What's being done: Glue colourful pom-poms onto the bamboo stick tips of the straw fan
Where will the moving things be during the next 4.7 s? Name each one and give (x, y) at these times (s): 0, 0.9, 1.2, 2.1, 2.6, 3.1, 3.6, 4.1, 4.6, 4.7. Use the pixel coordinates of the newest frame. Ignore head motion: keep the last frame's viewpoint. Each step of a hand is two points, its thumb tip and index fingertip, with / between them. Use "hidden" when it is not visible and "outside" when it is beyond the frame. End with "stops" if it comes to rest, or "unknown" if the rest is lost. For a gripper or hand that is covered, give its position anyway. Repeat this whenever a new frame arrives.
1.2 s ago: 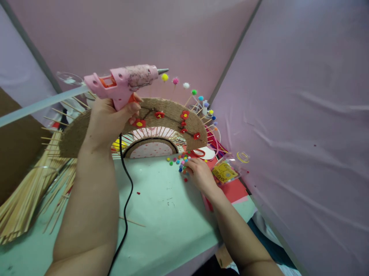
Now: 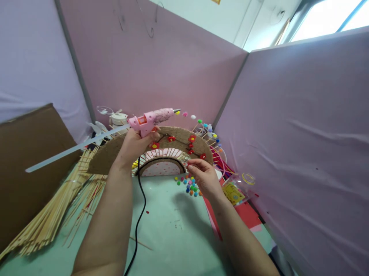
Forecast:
red pom-pom: (187, 163) (183, 115) (184, 115) (184, 114) (184, 114) (185, 113) (226, 121) (229, 155) (222, 152) (222, 151)
left hand: (159, 134)/(157, 132) (158, 134)/(155, 136) (158, 135)/(154, 139) (157, 135)/(153, 139) (157, 135)/(153, 139) (158, 135)/(152, 139) (158, 134)/(156, 133) stops
right hand: (188, 165)/(190, 161) (184, 116)/(184, 115) (184, 115)/(184, 114) (184, 116)/(184, 114) (184, 115)/(184, 114) (186, 114)/(187, 114) (226, 123)/(229, 122) (229, 155)/(229, 155) (222, 156)/(221, 155) (221, 155)/(221, 155)

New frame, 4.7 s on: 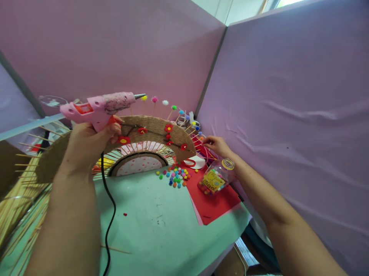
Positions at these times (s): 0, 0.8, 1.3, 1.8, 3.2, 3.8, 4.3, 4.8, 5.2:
blue pom-pom: (171, 183) (171, 183) (171, 183) (171, 183) (171, 183) (171, 183) (171, 183) (169, 179) (167, 141)
right hand: (203, 145)/(202, 144) (201, 144)/(201, 144) (202, 144)/(201, 143) (201, 143)/(201, 145) (201, 144)/(200, 143) (231, 138)/(229, 136) (179, 183)/(176, 184) (169, 182)/(165, 178) (164, 143)/(165, 138)

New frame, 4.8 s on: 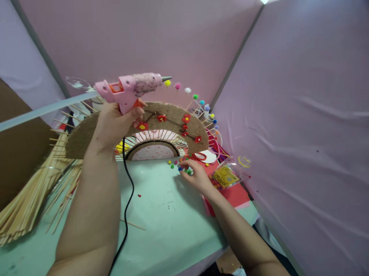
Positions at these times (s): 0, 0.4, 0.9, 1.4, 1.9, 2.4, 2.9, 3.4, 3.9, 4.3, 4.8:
blue pom-pom: (180, 169) (185, 128) (173, 78) (170, 77) (170, 75) (171, 78) (171, 76) (200, 78) (230, 137) (217, 141) (216, 141)
left hand: (143, 109)/(143, 107) (143, 110)/(141, 110) (142, 110)/(140, 109) (142, 110)/(140, 109) (142, 111)/(138, 115) (142, 112)/(136, 116) (142, 112)/(136, 116) (142, 110)/(139, 111) unknown
right hand: (181, 171)/(178, 167) (186, 131)/(186, 127) (173, 87)/(172, 80) (172, 86)/(178, 67) (173, 85)/(176, 65) (173, 87)/(177, 66) (174, 85)/(179, 66) (198, 86)/(213, 68) (226, 138)/(228, 128) (214, 144)/(213, 135) (213, 144)/(212, 135)

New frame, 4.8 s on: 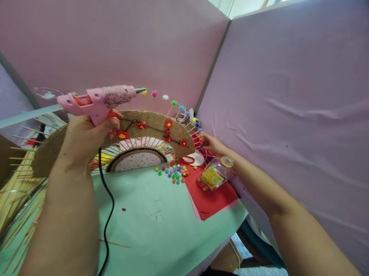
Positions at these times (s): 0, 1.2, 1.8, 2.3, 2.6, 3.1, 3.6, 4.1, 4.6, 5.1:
pink hot glue gun: (99, 101) (100, 103) (101, 102) (101, 102) (102, 102) (103, 102) (98, 101) (80, 94) (82, 93) outside
left hand: (119, 121)/(117, 120) (119, 122)/(118, 119) (119, 121)/(119, 119) (120, 121)/(119, 119) (120, 121)/(119, 120) (121, 120)/(119, 120) (118, 119)/(117, 119) (102, 109)/(108, 113) (99, 106)/(107, 112) outside
right hand: (200, 148)/(197, 139) (200, 147)/(199, 139) (199, 144)/(199, 140) (197, 146)/(200, 141) (197, 145)/(200, 143) (196, 145)/(199, 143) (209, 134)/(208, 137) (148, 113)/(143, 113) (135, 118)/(132, 121) (132, 117)/(133, 121)

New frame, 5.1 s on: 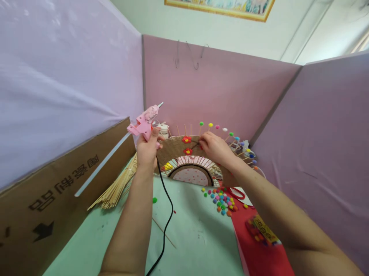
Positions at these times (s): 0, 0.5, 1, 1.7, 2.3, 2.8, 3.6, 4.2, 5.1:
pink hot glue gun: (145, 123) (142, 128) (133, 127) (101, 124) (139, 148) (156, 139) (162, 135) (162, 134) (161, 139)
straw fan with bamboo sticks: (189, 148) (189, 147) (188, 149) (198, 128) (192, 151) stops
left hand: (160, 125)/(157, 130) (156, 129)/(154, 134) (147, 127)/(148, 133) (121, 122)/(128, 131) (152, 149)/(152, 148) (166, 141)/(164, 144) (172, 138)/(169, 140) (171, 138)/(169, 140) (170, 145)/(170, 144)
right hand: (201, 140)/(199, 143) (201, 139)/(201, 136) (198, 131)/(200, 133) (224, 104)/(222, 107) (207, 132)/(206, 133) (208, 134)/(206, 135) (230, 163)/(227, 160) (223, 205)/(219, 204) (188, 125)/(190, 121)

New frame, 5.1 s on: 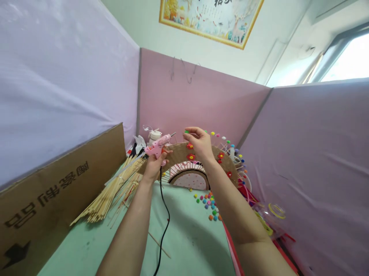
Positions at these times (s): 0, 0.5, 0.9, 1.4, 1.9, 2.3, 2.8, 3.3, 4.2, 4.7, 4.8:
green pom-pom: (186, 133) (183, 136) (182, 136) (181, 137) (181, 137) (181, 137) (198, 128) (184, 128) (183, 130) stops
right hand: (185, 133)/(186, 130) (183, 135)/(186, 134) (181, 135)/(184, 135) (180, 135)/(182, 135) (180, 135)/(182, 135) (181, 135)/(182, 136) (197, 127)/(197, 128) (186, 127)/(183, 128) (184, 130)/(181, 132) (183, 133)/(182, 133) (183, 133)/(182, 133)

